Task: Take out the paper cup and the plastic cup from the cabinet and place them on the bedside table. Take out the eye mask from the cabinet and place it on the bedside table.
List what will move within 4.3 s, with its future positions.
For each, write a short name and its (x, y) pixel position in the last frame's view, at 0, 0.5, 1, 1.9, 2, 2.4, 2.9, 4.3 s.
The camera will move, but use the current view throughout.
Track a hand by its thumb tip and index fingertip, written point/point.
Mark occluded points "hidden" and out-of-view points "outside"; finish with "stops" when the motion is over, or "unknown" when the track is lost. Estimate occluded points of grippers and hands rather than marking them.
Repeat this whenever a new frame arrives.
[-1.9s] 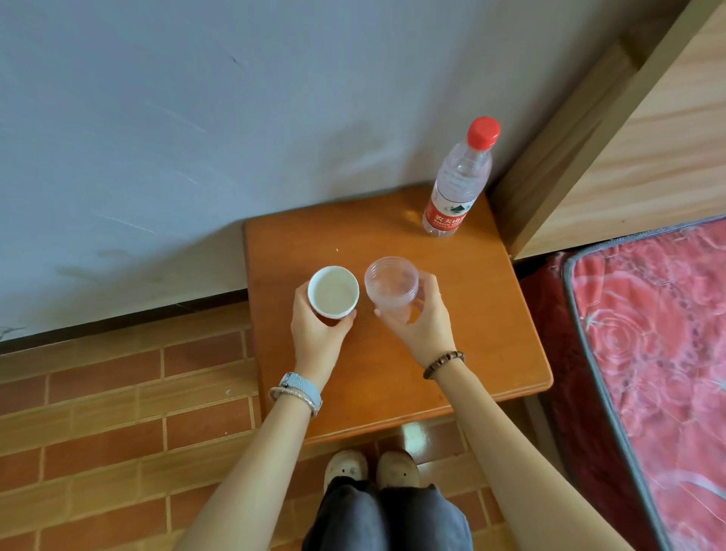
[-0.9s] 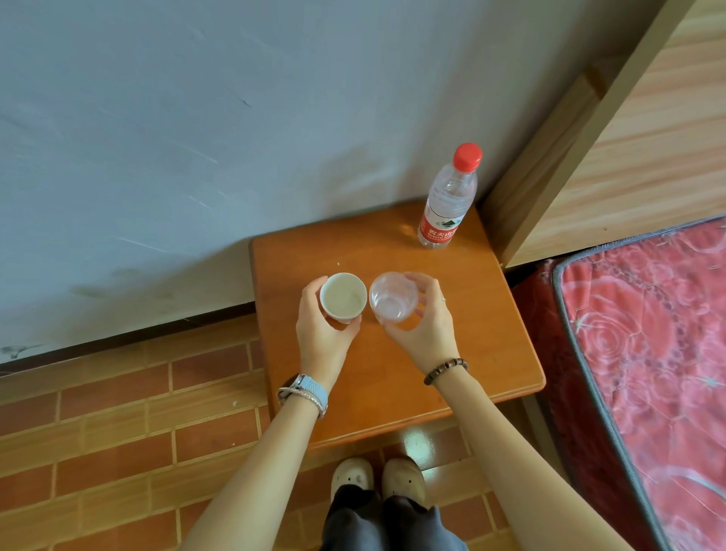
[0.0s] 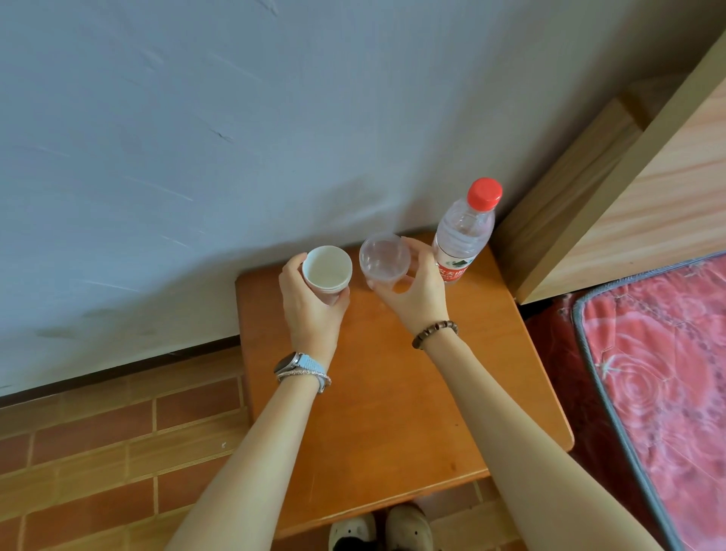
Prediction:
left hand: (352, 285)/(309, 256) (348, 296)/(297, 262) (305, 370)/(300, 349) outside outside unknown
right hand: (370, 280)/(402, 240) (376, 290)/(414, 244) (501, 335)/(493, 323) unknown

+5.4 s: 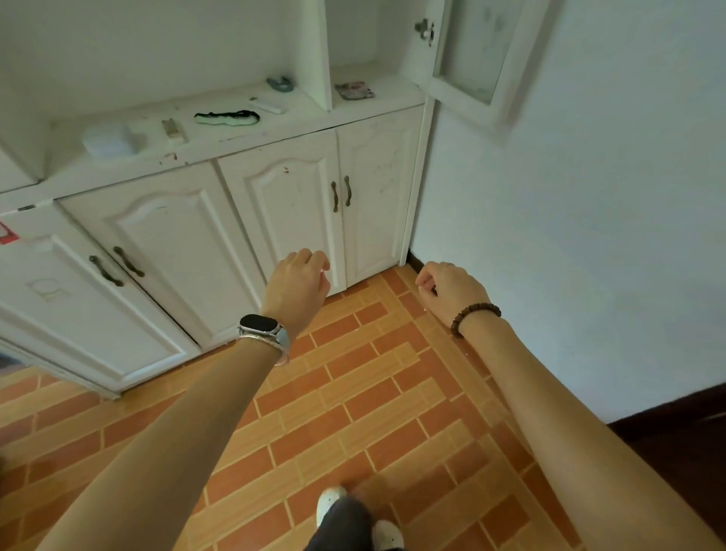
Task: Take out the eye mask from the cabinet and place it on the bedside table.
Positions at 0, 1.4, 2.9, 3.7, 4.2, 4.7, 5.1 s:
pink and blue eye mask packet: (354, 91) (354, 91) (356, 89) (361, 79) (359, 113) (304, 172) (278, 269)
left hand: (319, 272)/(322, 266) (358, 113)/(361, 110) (360, 98)/(358, 90) (358, 95)/(353, 83) (367, 117)/(350, 114) (330, 171)/(303, 171) (333, 257)/(298, 270)
right hand: (426, 282)/(420, 283) (417, 116)/(415, 116) (363, 77)/(366, 73) (369, 74)/(370, 73) (366, 101)/(365, 101) (314, 155)/(311, 153) (291, 241)/(282, 238)

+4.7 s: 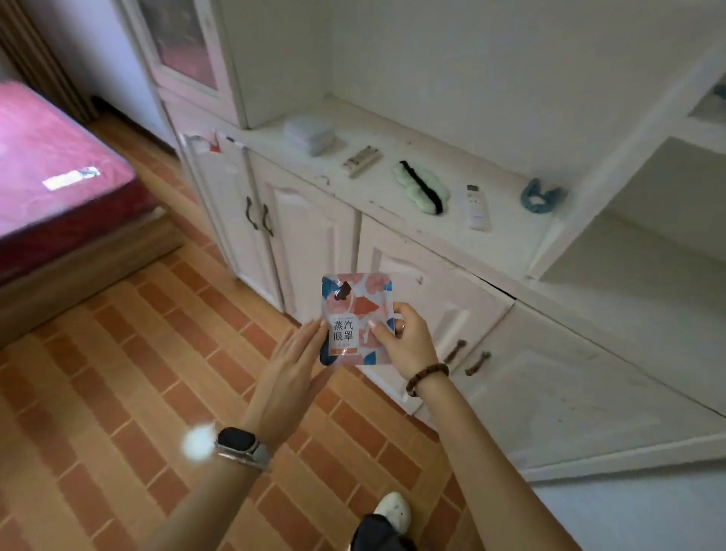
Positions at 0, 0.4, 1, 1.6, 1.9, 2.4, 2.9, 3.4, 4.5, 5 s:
pink and blue eye mask packet: (357, 319) (99, 400) outside outside outside outside outside outside outside outside
left hand: (337, 364)/(327, 323) (73, 484)/(51, 433) outside outside outside unknown
right hand: (373, 320)/(377, 313) (125, 390)/(133, 374) outside outside outside outside outside outside outside outside

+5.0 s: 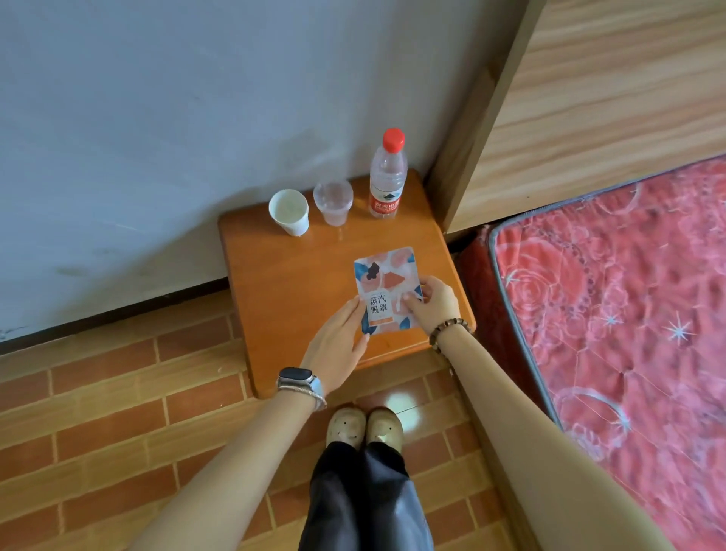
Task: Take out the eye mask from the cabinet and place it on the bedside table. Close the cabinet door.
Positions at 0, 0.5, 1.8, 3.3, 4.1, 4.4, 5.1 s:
pink and blue eye mask packet: (388, 290) (383, 295) (405, 255) (406, 269) (406, 269) (406, 269) hidden
left hand: (367, 330)/(363, 294) (369, 331)/(371, 305) (394, 284)/(393, 263) (400, 363)/(417, 310) unknown
right hand: (408, 294)/(410, 286) (403, 305)/(412, 282) (421, 279)/(422, 257) outside/(628, 521) unknown

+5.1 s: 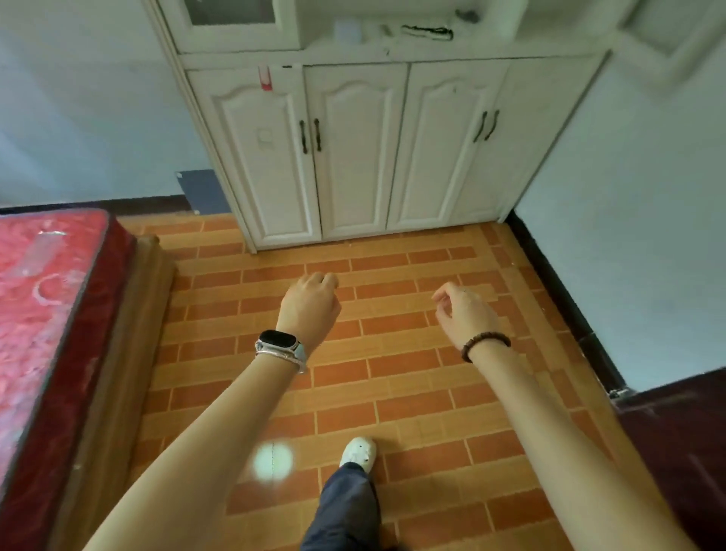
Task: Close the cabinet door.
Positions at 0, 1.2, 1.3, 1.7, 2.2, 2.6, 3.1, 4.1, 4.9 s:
white-framed glass cabinet door: (664, 30) (664, 30) (664, 30) (664, 30) (664, 30) (664, 30) (664, 30) (664, 30) outside
left hand: (329, 292)/(332, 283) (512, 173)/(512, 172) (523, 170)/(522, 169) (540, 162)/(539, 162) (559, 107)/(559, 106) (565, 98)/(565, 98) (605, 55)/(605, 54) outside outside
right hand: (441, 304)/(436, 297) (603, 199)/(596, 197) (612, 194)/(605, 193) (614, 184)/(608, 184) (633, 120)/(628, 119) (642, 101)/(638, 99) (676, 51)/(670, 50) outside outside

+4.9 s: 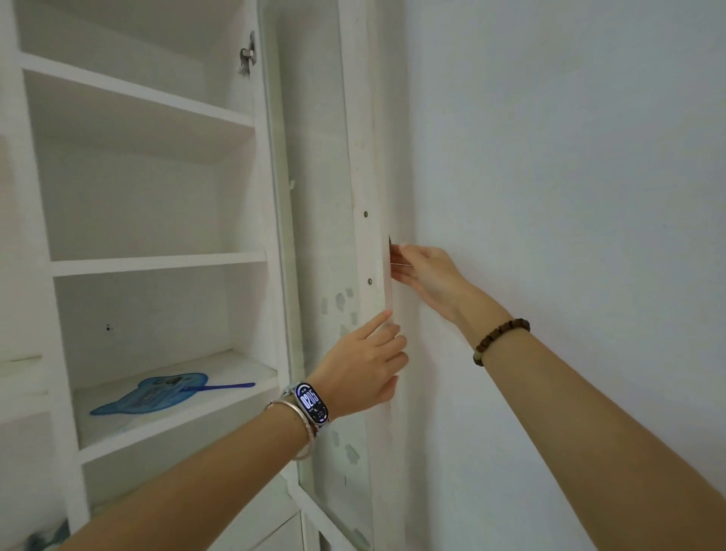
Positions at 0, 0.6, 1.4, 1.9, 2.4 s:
white-framed glass cabinet door: (329, 273) (252, 274) (205, 271) stops
left hand: (395, 370)/(391, 360) (198, 412)/(222, 384) (56, 425)/(62, 374) (73, 417)/(63, 367) (69, 410)/(61, 366)
right hand: (399, 248)/(380, 253) (225, 259)/(222, 259) (67, 264)/(81, 264) (61, 264)/(75, 265) (59, 265)/(70, 266)

